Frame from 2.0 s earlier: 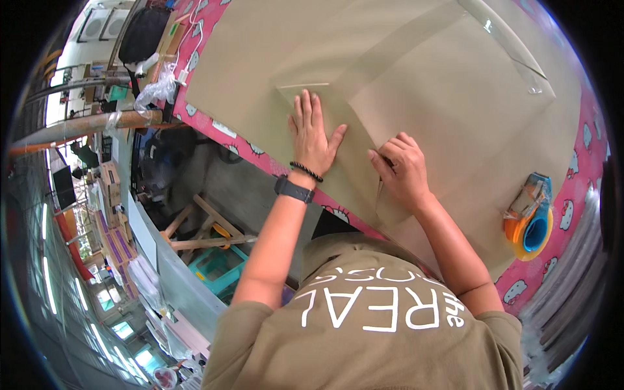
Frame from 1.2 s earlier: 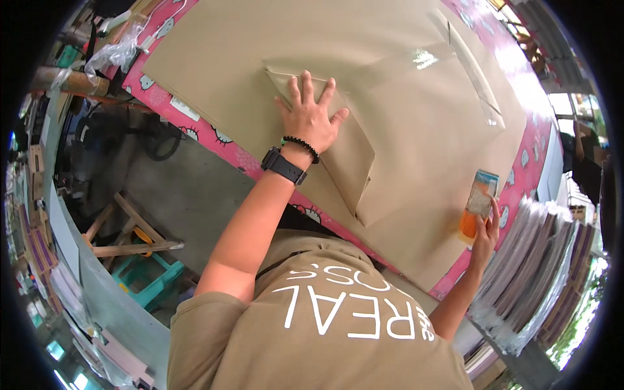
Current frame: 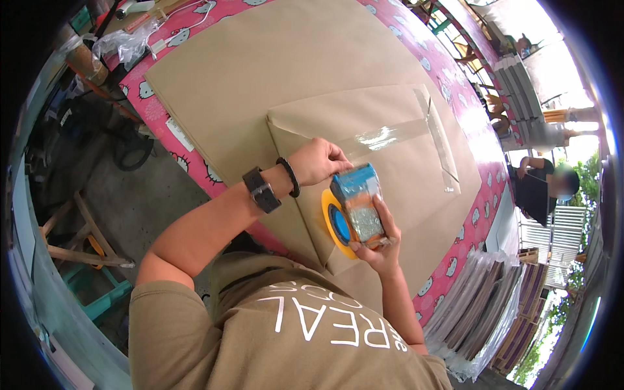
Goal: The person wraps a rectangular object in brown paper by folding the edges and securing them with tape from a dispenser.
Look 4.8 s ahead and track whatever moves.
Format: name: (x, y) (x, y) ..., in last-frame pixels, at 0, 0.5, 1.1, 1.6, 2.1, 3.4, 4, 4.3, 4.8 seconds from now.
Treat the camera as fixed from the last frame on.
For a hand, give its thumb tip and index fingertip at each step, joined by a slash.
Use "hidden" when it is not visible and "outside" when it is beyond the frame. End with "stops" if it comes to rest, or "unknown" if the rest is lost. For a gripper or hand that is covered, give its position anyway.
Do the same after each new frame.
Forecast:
brown paper-wrapped parcel: (371, 151) (371, 151) (371, 151) (371, 151) (371, 151) (449, 258) outside outside (343, 369)
blue tape dispenser with yellow roll: (353, 210) (356, 216) (355, 217) (369, 257) (392, 313) (424, 299) stops
left hand: (349, 163)/(343, 169) (321, 142)/(314, 99) (328, 120)/(331, 94) (347, 163)/(352, 137) (355, 179)/(360, 150) (291, 2)/outside (452, 243)/(471, 212) (420, 360)/(430, 347) (355, 330)/(373, 323)
right hand: (351, 240)/(373, 194) (357, 207)/(363, 186) (355, 200)/(364, 187) (362, 249)/(371, 225) (366, 302)/(378, 297) (425, 348)/(453, 333) outside outside (322, 380)/outside

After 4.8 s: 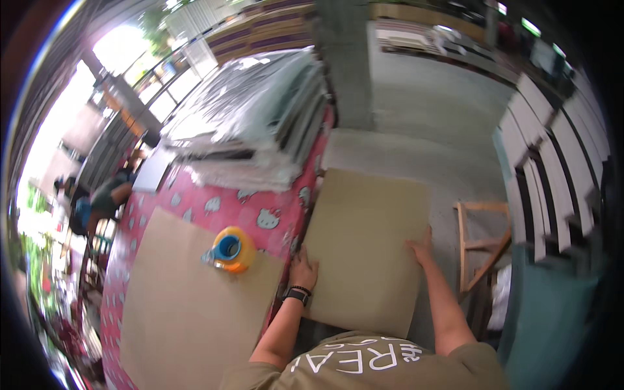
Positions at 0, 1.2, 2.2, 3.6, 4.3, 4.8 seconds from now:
brown paper-wrapped parcel: (366, 249) (344, 257) stops
black panel in clear plastic: (244, 102) (225, 101) (275, 200) (126, 337) (126, 327) (136, 343)
left hand: (317, 263)/(301, 248) (197, 332)/(191, 327) (199, 225)/(218, 232) outside outside/(147, 389) outside
right hand: (407, 240)/(427, 224) (231, 109)/(239, 117) (372, 271)/(375, 239) (169, 324)/(166, 299) (179, 333)/(167, 309) (167, 335)/(158, 305)

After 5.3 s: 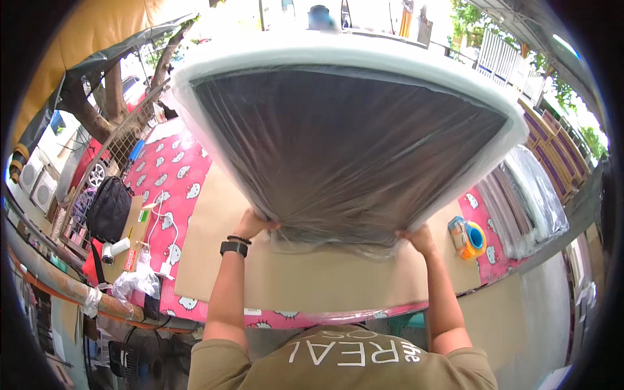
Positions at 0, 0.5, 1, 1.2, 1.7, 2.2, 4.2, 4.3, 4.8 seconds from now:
black panel in clear plastic: (341, 151) (345, 148) (337, 168) (338, 176) (324, 181) (326, 203) (329, 213) (329, 215) (334, 211)
left hand: (278, 224)/(269, 202) (280, 194)/(267, 170) (273, 220)/(265, 204) (282, 223)/(275, 209) (271, 177)/(262, 186) (284, 194)/(269, 211) (260, 265)/(265, 263) (263, 266)/(268, 264) (251, 265)/(246, 257)
right hand: (398, 233)/(406, 216) (422, 197)/(429, 183) (407, 221)/(420, 202) (407, 216)/(419, 200) (380, 182)/(391, 184) (368, 196)/(382, 208) (398, 254)/(393, 252) (398, 254)/(395, 252) (423, 250)/(435, 237)

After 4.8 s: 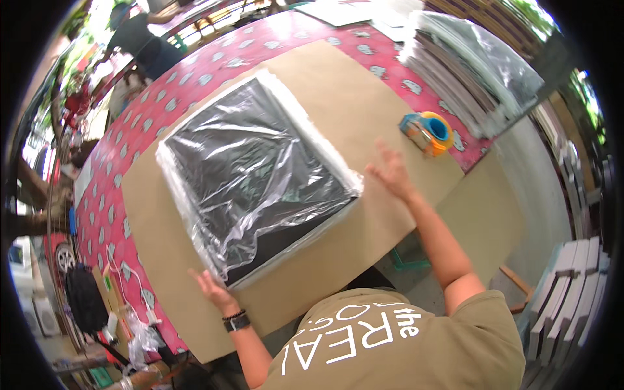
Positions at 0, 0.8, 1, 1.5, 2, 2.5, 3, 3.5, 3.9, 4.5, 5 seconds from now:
blue tape dispenser with yellow roll: (427, 133) (502, 213) (500, 195) (435, 121) (419, 128) stops
black panel in clear plastic: (255, 175) (255, 175) (255, 175) (255, 175) (255, 175) (207, 203) (201, 200) (201, 200) (198, 199) stops
brown paper sheet: (351, 136) (344, 151) (346, 133) (316, 162) (277, 186) (283, 169) (278, 174) (289, 184) (287, 187) (280, 193) (287, 180)
left hand: (205, 272)/(198, 265) (446, 186)/(446, 179) (446, 173)/(442, 161) (324, 209)/(315, 203) (294, 315)/(294, 312) (199, 205)/(197, 196) (221, 192)/(189, 199) (222, 197)/(190, 197) (219, 200)/(189, 197) (216, 201)/(189, 195) (218, 195)/(188, 193)
right hand: (373, 166)/(383, 145) (498, 229)/(508, 221) (499, 212)/(505, 204) (440, 137)/(443, 127) (317, 142)/(313, 132) (308, 121)/(303, 118) (261, 181)/(265, 148) (361, 179)/(362, 185) (300, 113)/(307, 118) (309, 130)/(319, 137) (335, 206)/(344, 175)

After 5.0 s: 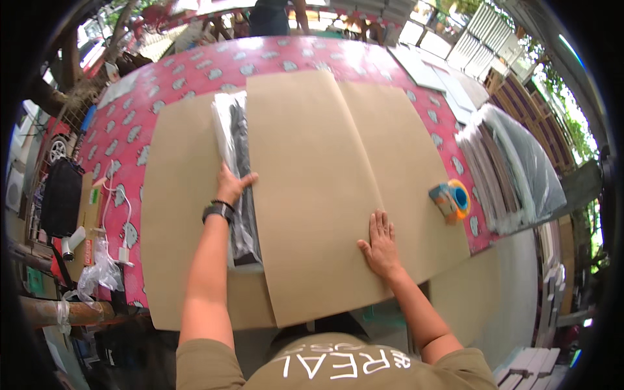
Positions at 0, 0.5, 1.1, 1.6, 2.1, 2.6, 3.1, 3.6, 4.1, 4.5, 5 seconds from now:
brown paper sheet: (312, 195) (307, 179) (311, 185) (313, 181) (305, 174) (315, 184) (314, 184) (312, 184) (309, 175) (310, 181) (317, 195)
right hand: (362, 237)/(380, 213) (327, 128)/(340, 110) (356, 202)/(360, 176) (370, 162)/(370, 170) (350, 119)/(353, 125) (387, 228)/(389, 237) (385, 216)/(388, 228) (388, 225)/(389, 237) (349, 112)/(352, 120) (356, 136)/(359, 143) (385, 219)/(386, 228)

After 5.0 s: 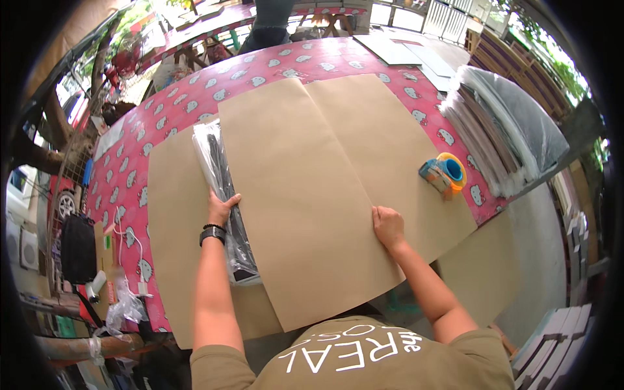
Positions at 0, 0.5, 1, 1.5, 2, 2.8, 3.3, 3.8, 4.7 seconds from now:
black panel in clear plastic: (220, 185) (221, 186) (218, 184) (224, 210) (224, 210) hidden hidden hidden hidden
brown paper sheet: (302, 200) (297, 195) (292, 193) (302, 204) (286, 205) (280, 194) (285, 190) (282, 192) (274, 195)
left hand: (240, 195)/(215, 180) (239, 194)/(214, 180) (241, 196)/(220, 183) (183, 235)/(167, 237) (169, 298)/(163, 301) (332, 257)/(323, 265) (206, 197)/(213, 191) (217, 197)/(210, 190) (196, 152)/(196, 159)
right hand: (374, 208)/(379, 217) (378, 217)/(380, 223) (350, 191)/(359, 177) (339, 190)/(352, 167) (338, 187)/(351, 165) (295, 193)/(305, 194) (315, 178)/(317, 180) (335, 160)/(340, 147) (292, 173)/(301, 175)

